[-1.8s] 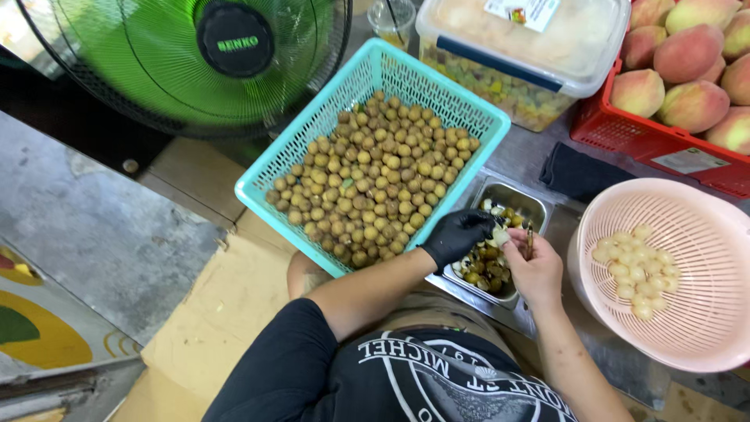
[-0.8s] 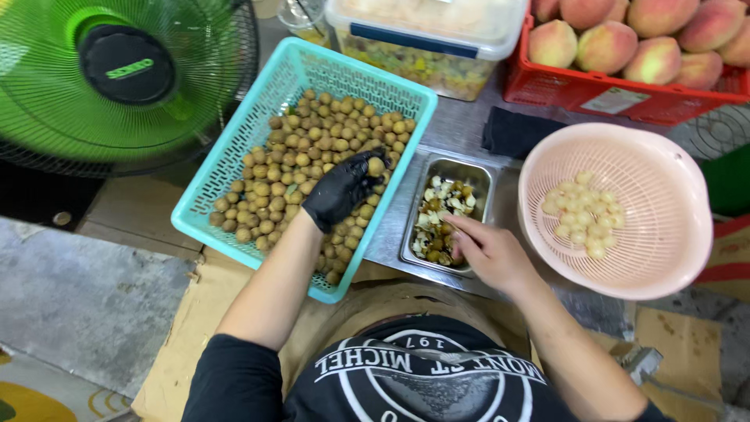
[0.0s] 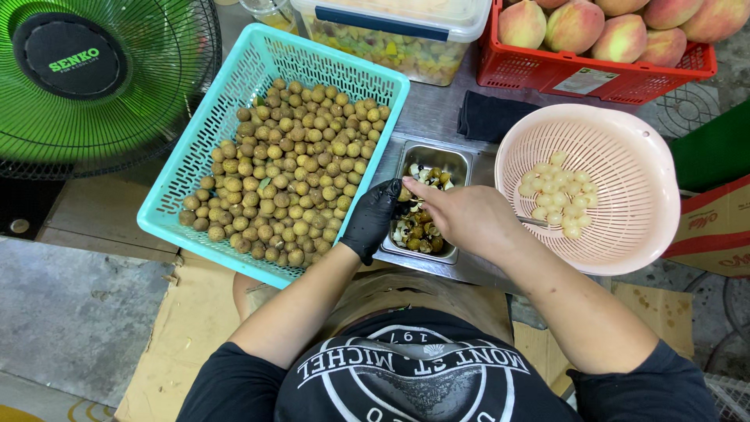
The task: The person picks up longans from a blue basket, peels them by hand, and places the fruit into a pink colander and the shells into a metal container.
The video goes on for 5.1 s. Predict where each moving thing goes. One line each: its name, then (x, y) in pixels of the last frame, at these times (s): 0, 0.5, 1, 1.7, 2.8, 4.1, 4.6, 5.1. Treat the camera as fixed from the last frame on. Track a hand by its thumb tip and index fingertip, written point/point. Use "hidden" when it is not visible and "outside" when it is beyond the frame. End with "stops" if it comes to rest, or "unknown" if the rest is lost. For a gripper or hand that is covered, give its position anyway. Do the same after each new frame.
thin metal pitting tool: (483, 215) (481, 219) (461, 219) (428, 204) hidden (445, 199) (426, 208) (463, 229)
longan: (403, 192) (408, 195) (409, 189) (406, 186) (405, 186) (410, 193) (412, 197) (403, 218)
left hand: (396, 185)/(410, 185) (401, 185)/(414, 185) (401, 182)/(413, 193) (397, 183)/(409, 172) (404, 194)/(401, 177) (402, 184)/(421, 182) (406, 195)/(417, 185) (411, 223)/(412, 193)
right hand: (428, 207)/(406, 180) (428, 211)/(409, 186) (423, 198)/(416, 184) (428, 208)/(422, 198) (418, 195)/(409, 172) (442, 208)/(443, 201) (428, 211)/(427, 207) (420, 221)/(431, 221)

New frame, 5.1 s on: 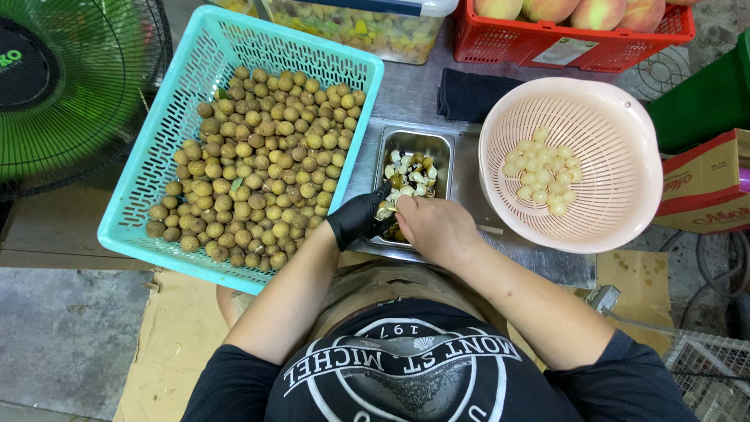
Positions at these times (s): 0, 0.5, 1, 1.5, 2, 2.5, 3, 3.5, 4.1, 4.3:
thin metal pitting tool: (445, 219) (451, 217) (407, 212) (412, 204) (430, 180) (397, 195) (421, 168) (436, 192) (427, 216) (469, 188)
longan: (386, 210) (392, 211) (393, 210) (394, 199) (400, 184) (384, 180) (405, 193) (404, 182) (416, 214) (448, 187)
left hand: (393, 214)/(393, 183) (386, 189)/(392, 193) (392, 192)/(392, 213) (382, 182)/(396, 204) (392, 188)/(400, 172) (390, 208)/(394, 190) (398, 192)/(399, 183) (394, 185)/(398, 178) (415, 210)/(419, 196) (404, 199)/(412, 190)
right hand: (400, 215)/(412, 213) (405, 216)/(416, 214) (407, 213)/(412, 217) (409, 204)/(411, 212) (422, 192)/(422, 188) (399, 204)/(396, 191) (410, 179)/(414, 184) (420, 198)/(424, 195) (412, 222)/(416, 207) (452, 194)/(462, 190)

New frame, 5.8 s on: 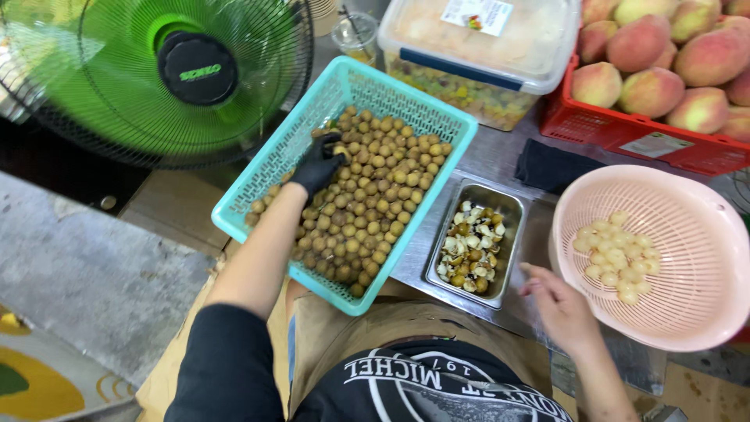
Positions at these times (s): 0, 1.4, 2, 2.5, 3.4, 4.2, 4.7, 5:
thin metal pitting tool: hidden (479, 230) (528, 267) (518, 264) (477, 236) (520, 270) (516, 269) (473, 253)
longan: (340, 152) (459, 241) (461, 232) (462, 231) (459, 224) (462, 244) (446, 253) (459, 249)
left hand: (345, 158)/(340, 139) (454, 234)/(463, 239) (457, 235)/(462, 219) (454, 230)/(459, 216) (452, 230)/(459, 213) (453, 228)/(466, 232) (453, 229)/(450, 258) (456, 243)/(450, 249)
right hand: (534, 286)/(524, 272) (481, 229)/(477, 219) (481, 252)/(466, 224) (476, 240)/(468, 222) (478, 242)/(474, 238) (474, 248)/(482, 250) (476, 263)/(477, 262) (473, 251)/(473, 251)

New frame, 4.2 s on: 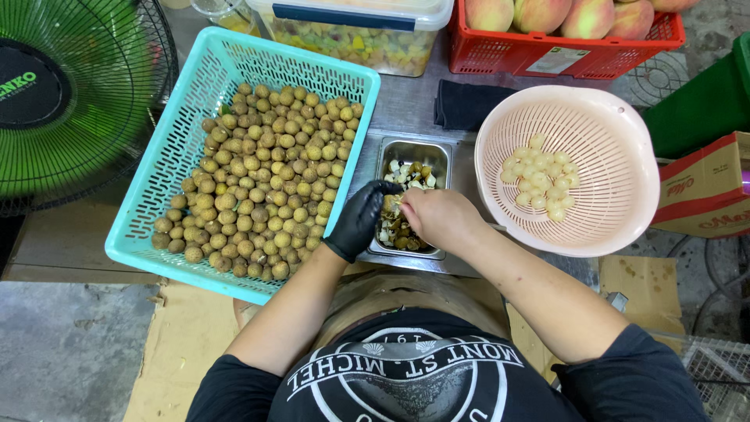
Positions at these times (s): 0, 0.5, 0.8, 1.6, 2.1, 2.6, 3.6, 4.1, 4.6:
thin metal pitting tool: (451, 216) (448, 215) (404, 210) (416, 184) (418, 171) (420, 174) (400, 207) (569, 170) hidden
longan: (391, 204) (384, 215) (394, 208) (395, 190) (392, 185) (392, 178) (396, 204) hidden hidden
left hand: (377, 190)/(394, 190) (384, 189)/(390, 218) (389, 203)/(387, 210) (392, 196)/(397, 175) (385, 191)/(391, 177) (383, 192)/(383, 165) (392, 192)/(400, 183) (209, 186)/(202, 163) (256, 171)/(265, 150)
right hand: (402, 205)/(411, 205) (408, 220)/(409, 218) (403, 208)/(404, 208) (410, 195)/(415, 188) (406, 185)/(408, 186) (409, 189)/(405, 172) (395, 207)/(391, 199) (563, 174)/(578, 142) (407, 216)/(398, 207)

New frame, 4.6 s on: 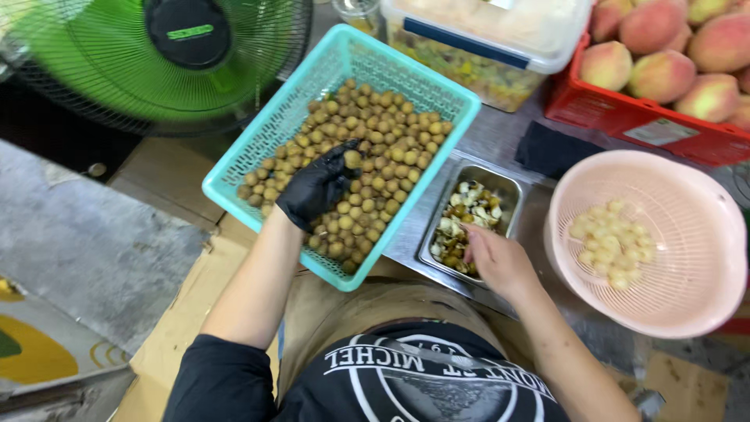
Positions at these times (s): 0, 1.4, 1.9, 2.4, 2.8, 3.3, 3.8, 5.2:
thin metal pitting tool: hidden (541, 231) (523, 240) (484, 205) (475, 214) (475, 215) (504, 251) (522, 247)
longan: (352, 159) (460, 210) (458, 209) (459, 211) (458, 199) (458, 209) (461, 216) (458, 223)
left hand: (345, 159)/(356, 142) (448, 209)/(461, 201) (452, 208)/(460, 204) (454, 215)/(466, 199) (452, 204)/(459, 187) (452, 211)/(461, 198) (454, 206)/(461, 204) (455, 210)/(461, 214)
right hand: (472, 238)/(463, 227) (485, 226)/(463, 201) (473, 223)/(462, 200) (492, 215)/(495, 199) (477, 219)/(472, 212) (475, 221)/(477, 213) (478, 233)/(477, 230) (477, 232)/(483, 234)

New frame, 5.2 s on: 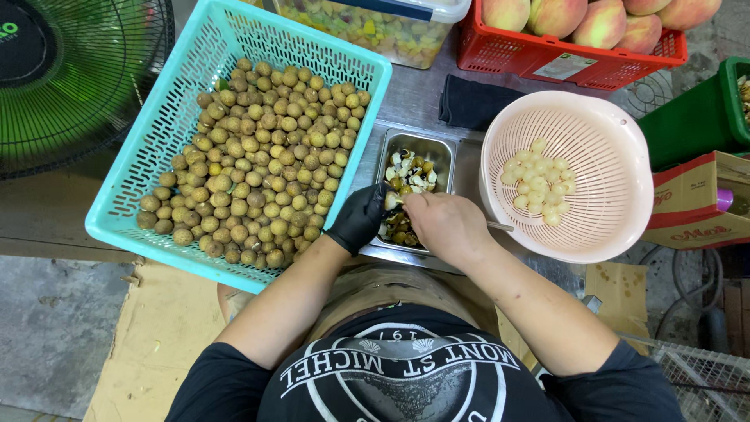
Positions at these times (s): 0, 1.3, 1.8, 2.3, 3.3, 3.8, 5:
thin metal pitting tool: (455, 215) (407, 213) (451, 220) (401, 210) (411, 204) (415, 204) (422, 182)
longan: (391, 200) (393, 207) (376, 197) (384, 212) (397, 197) (397, 199) (399, 189)
left hand: (385, 188)/(394, 190) (383, 191)/(388, 217) (368, 170)/(378, 208) (381, 184)/(392, 209) (388, 183)/(401, 202) (385, 183)/(403, 199) (390, 186)/(401, 176)
right hand: (409, 209)/(415, 209) (407, 213)/(405, 213) (408, 206)/(409, 203) (400, 217)/(403, 221) (410, 203)/(407, 213) (401, 210)/(406, 203) (415, 185)/(413, 178)

